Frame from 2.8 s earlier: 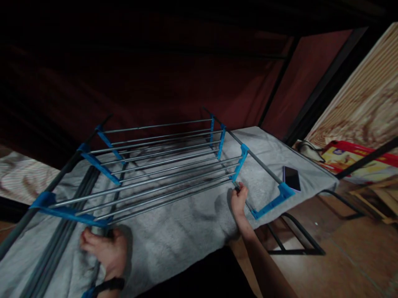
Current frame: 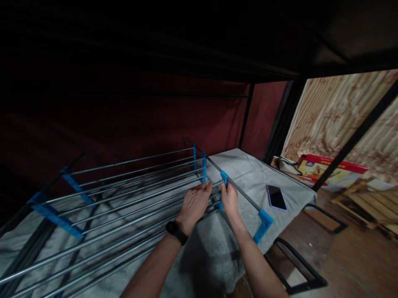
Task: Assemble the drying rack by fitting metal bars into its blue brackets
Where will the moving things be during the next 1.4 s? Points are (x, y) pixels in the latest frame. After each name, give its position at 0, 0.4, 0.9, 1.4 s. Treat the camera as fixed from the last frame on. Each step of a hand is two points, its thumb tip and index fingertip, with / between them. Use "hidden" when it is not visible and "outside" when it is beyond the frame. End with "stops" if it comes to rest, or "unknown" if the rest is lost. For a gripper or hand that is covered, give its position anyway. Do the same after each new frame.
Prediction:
metal drying rack with blue brackets: (146, 203) (149, 202) (150, 204) (153, 210)
left hand: (205, 192)/(213, 186) (204, 192)/(212, 185) (208, 191)/(212, 190) (194, 203)/(189, 196)
right hand: (223, 184)/(221, 184) (223, 183)/(220, 183) (222, 184)/(220, 183) (223, 186)/(228, 192)

